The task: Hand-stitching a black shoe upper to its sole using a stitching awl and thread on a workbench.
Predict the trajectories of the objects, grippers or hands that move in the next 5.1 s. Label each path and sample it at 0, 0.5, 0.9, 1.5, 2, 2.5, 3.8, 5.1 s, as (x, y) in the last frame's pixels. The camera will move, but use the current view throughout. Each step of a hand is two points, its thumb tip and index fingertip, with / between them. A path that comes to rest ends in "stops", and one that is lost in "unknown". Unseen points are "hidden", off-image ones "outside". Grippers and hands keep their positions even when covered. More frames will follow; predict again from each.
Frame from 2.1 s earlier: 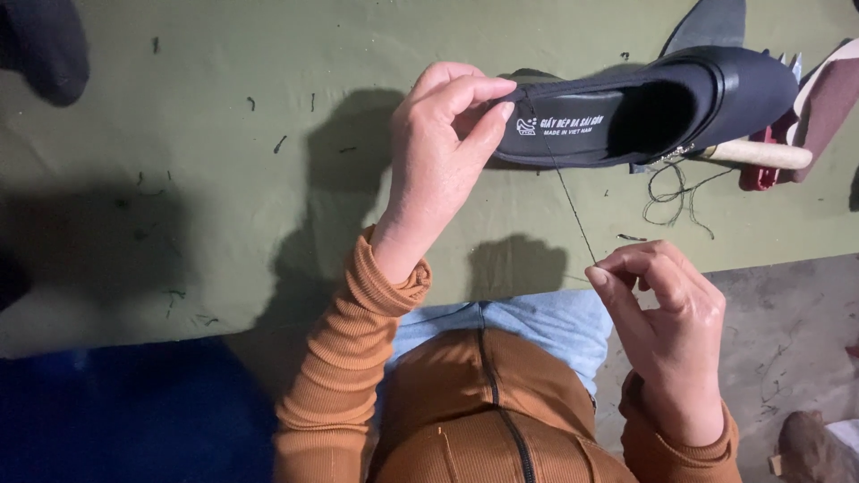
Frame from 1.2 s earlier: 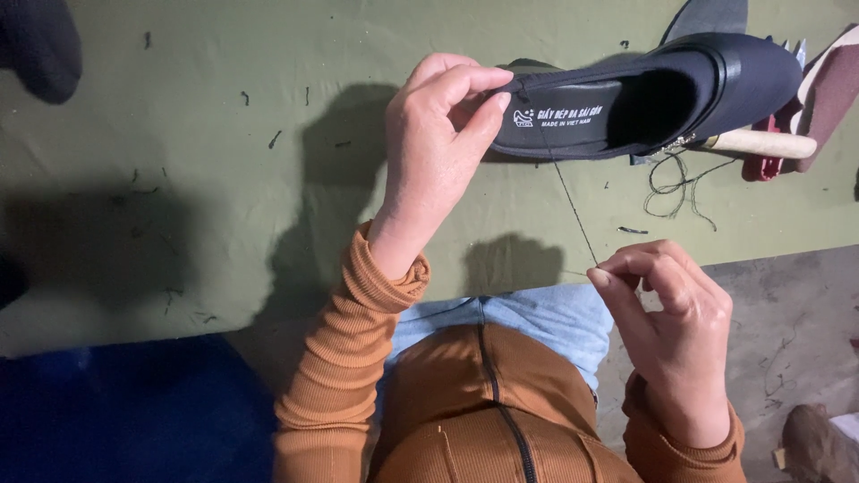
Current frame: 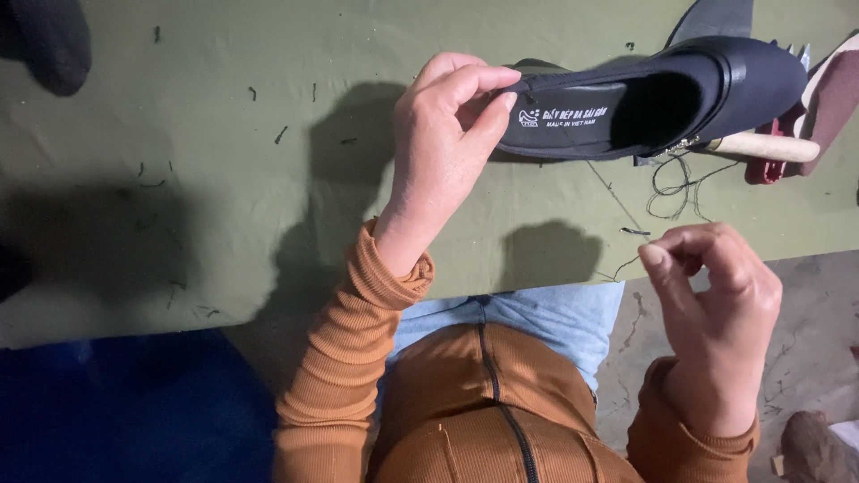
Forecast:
long black stitching thread: (617, 199) (648, 180) (666, 166) (578, 191) (554, 198) (557, 199) (572, 206) (586, 228)
left hand: (505, 95)/(517, 80) (549, 107)/(539, 65) (530, 90)/(538, 66) (518, 103)/(533, 74) (511, 102)/(528, 70) (511, 104)/(524, 70) (539, 114)/(527, 86) (524, 96)/(520, 82)
right hand: (644, 242)/(663, 255) (675, 211)/(684, 217) (705, 194)/(712, 197) (589, 146)/(605, 118) (550, 104)/(558, 106) (557, 98)/(562, 103) (579, 105)/(580, 111) (568, 104)/(578, 119)

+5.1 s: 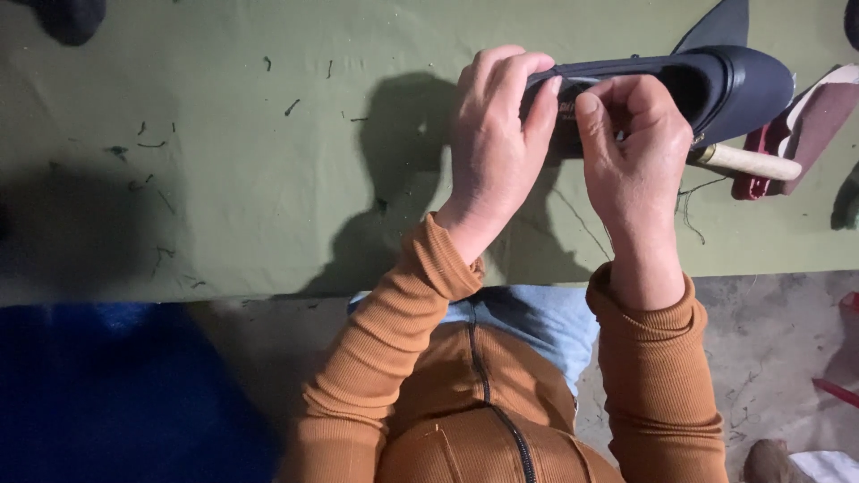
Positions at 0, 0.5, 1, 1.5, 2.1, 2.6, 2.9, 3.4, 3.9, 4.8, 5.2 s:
black loafer shoe: (652, 94) (649, 109) (647, 111) (651, 111) (660, 117) (654, 119) (642, 115) (638, 86) (643, 78) stops
wooden-handled stitching awl: (727, 157) (727, 157) (727, 157) (727, 157) (727, 157) (727, 157) (727, 157) (740, 192) (679, 292) (780, 305) (778, 283)
long black stitching thread: (596, 212) (577, 205) (567, 203) (576, 197) (534, 206) (550, 192) stops
looped spare black thread: (687, 201) (687, 201) (687, 201) (687, 201) (687, 201) (687, 201) (687, 201) (687, 201) (687, 201) (695, 205) (489, 145)
left hand: (548, 80)/(546, 65) (521, 98)/(528, 86) (518, 106)/(527, 94) (526, 105)/(532, 90) (550, 98)/(577, 97) (571, 100)/(585, 104) (567, 85)/(588, 87) (570, 67)/(596, 34) (590, 58)/(633, 8) (739, 200)/(723, 207) (601, 106)/(604, 93)
right hand: (587, 93)/(594, 109) (566, 124)/(567, 135) (562, 139)/(561, 147) (573, 134)/(569, 146) (559, 228)/(548, 223) (625, 340)/(631, 314) (749, 188)/(778, 180) (747, 173)/(779, 187) (705, 309)/(702, 287) (802, 320)/(805, 300) (800, 297)/(805, 279)

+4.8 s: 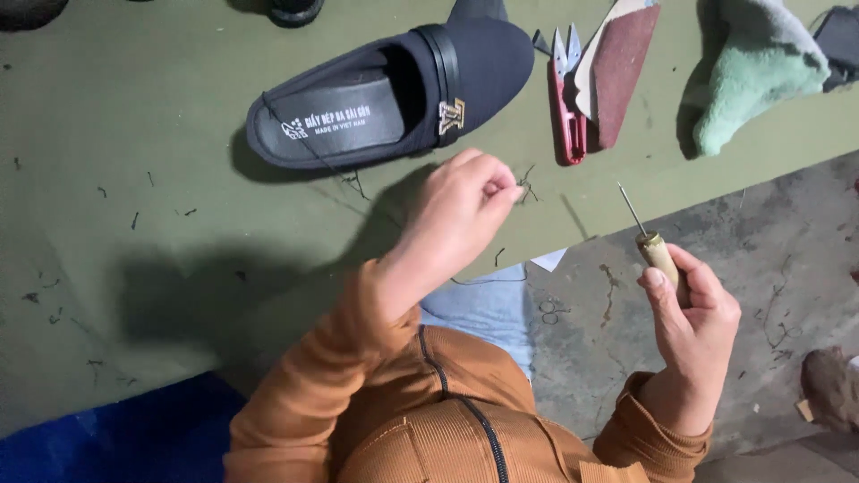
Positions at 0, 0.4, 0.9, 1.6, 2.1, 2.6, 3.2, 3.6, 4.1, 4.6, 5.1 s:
black loafer shoe: (392, 97) (392, 97) (392, 97) (393, 121) (404, 143) (397, 154) (399, 154) (399, 144) (394, 139) (395, 142) (385, 139)
wooden-handled stitching awl: (656, 254) (648, 232) (582, 237) (406, 225) (401, 250) (411, 255) (410, 248) (405, 241) (403, 238) (392, 243) (382, 244)
looped spare black thread: (521, 188) (273, 212) (109, 134) stops
left hand: (514, 188)/(506, 199) (224, 205)/(224, 192) (149, 143)/(116, 94) (263, 169)/(245, 129) (266, 197)/(258, 173) (273, 214)/(252, 194) (284, 213)/(259, 192) (264, 194)/(255, 182) (251, 184)/(251, 178) (249, 187)/(251, 183) (232, 188)/(239, 182)
right hand: (652, 274)/(663, 248) (645, 251)/(656, 227) (568, 257)/(574, 231) (372, 244)/(379, 201) (368, 267)/(374, 232) (384, 271)/(382, 238) (378, 266)/(380, 230) (371, 256)/(372, 220) (371, 255)/(373, 220) (361, 261)/(359, 228) (352, 261)/(351, 227)

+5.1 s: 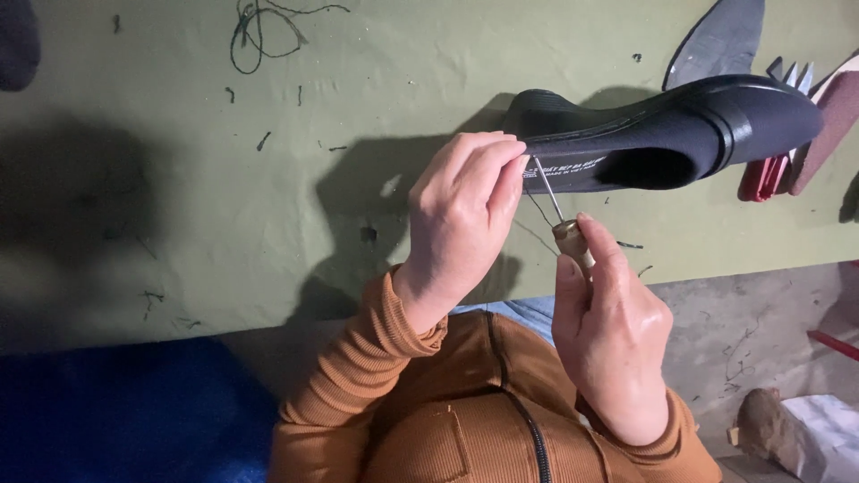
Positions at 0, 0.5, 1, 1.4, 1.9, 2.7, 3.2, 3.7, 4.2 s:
black loafer shoe: (658, 137) (664, 130) (656, 140) (664, 137) (667, 146) (669, 154) (668, 148) stops
wooden-handled stitching awl: (572, 241) (575, 235) (551, 235) (543, 216) (549, 241) (550, 242) (575, 234) (572, 233) (564, 238)
long black stitching thread: (544, 215) (544, 215) (544, 215) (544, 215) (544, 215) (544, 215) (539, 220) (523, 213) (508, 192)
left hand: (514, 153)/(519, 148) (518, 148)/(522, 142) (513, 166)/(515, 156) (526, 181)/(522, 174) (529, 191)/(519, 179) (534, 209)/(507, 201) (522, 233)/(515, 206) (527, 235)/(533, 225) (489, 200)/(501, 194)
right hand: (576, 260)/(591, 225) (580, 255)/(593, 220) (552, 254)/(568, 215) (548, 235)/(553, 194) (549, 261)/(550, 223) (553, 267)/(561, 233) (578, 256)/(592, 218) (574, 253)/(579, 221) (567, 259)/(563, 231)

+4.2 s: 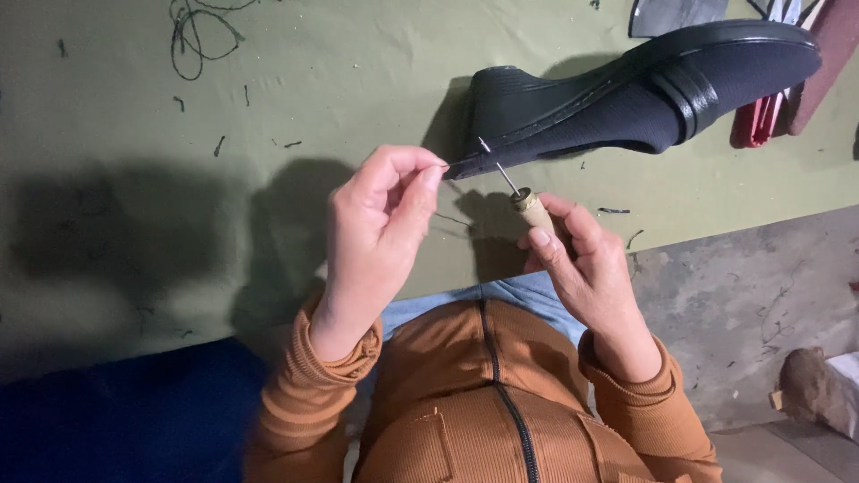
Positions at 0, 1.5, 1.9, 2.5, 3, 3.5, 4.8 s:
long black stitching thread: (446, 166) (492, 130) (461, 132) (483, 128) (476, 135) (476, 124) (440, 159)
left hand: (429, 178)/(442, 170) (477, 77)/(472, 112) (434, 125)/(441, 149) (473, 107)/(473, 124) (478, 119)/(477, 129) (473, 99)/(472, 107) (427, 160)/(418, 176)

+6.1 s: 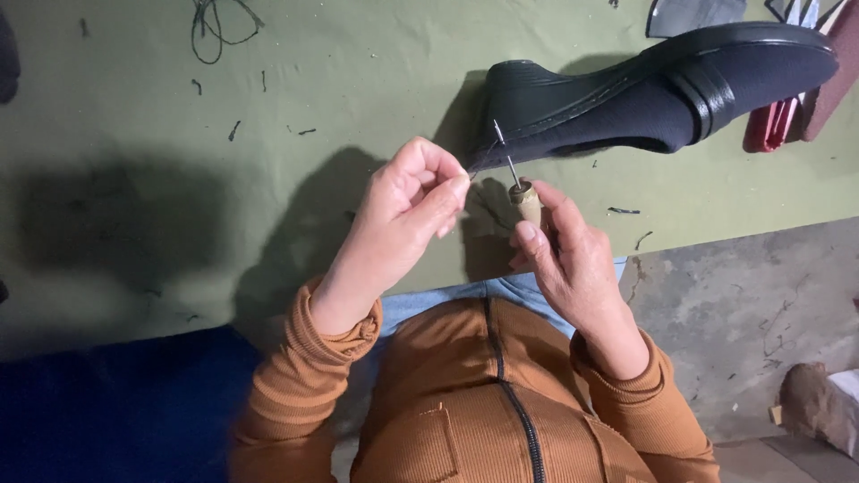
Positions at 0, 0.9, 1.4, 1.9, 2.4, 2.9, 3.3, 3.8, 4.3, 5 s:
wooden-handled stitching awl: (526, 201) (525, 205) (530, 202) (541, 201) (530, 210) (526, 211) (530, 212) (538, 219) (550, 224) (554, 224)
long black stitching thread: (472, 174) (479, 172) (481, 196) (496, 212) (501, 214) (499, 196) (483, 168) (503, 253) (511, 258) (511, 258)
left hand: (461, 181)/(456, 189) (465, 186)/(473, 175) (476, 217)/(484, 206) (492, 264)/(505, 257) (496, 281)/(503, 282) (511, 212)/(499, 194) (473, 181)/(482, 186) (506, 173)/(502, 150) (504, 170)/(503, 153) (506, 146)/(503, 137)
right hand: (524, 227)/(527, 187) (520, 229)/(523, 188) (523, 228)/(544, 184) (538, 228)/(560, 198) (515, 240)/(504, 236) (498, 240)/(500, 240) (515, 246)/(504, 239) (545, 240)/(540, 184) (543, 244)/(557, 206) (553, 242)/(561, 196)

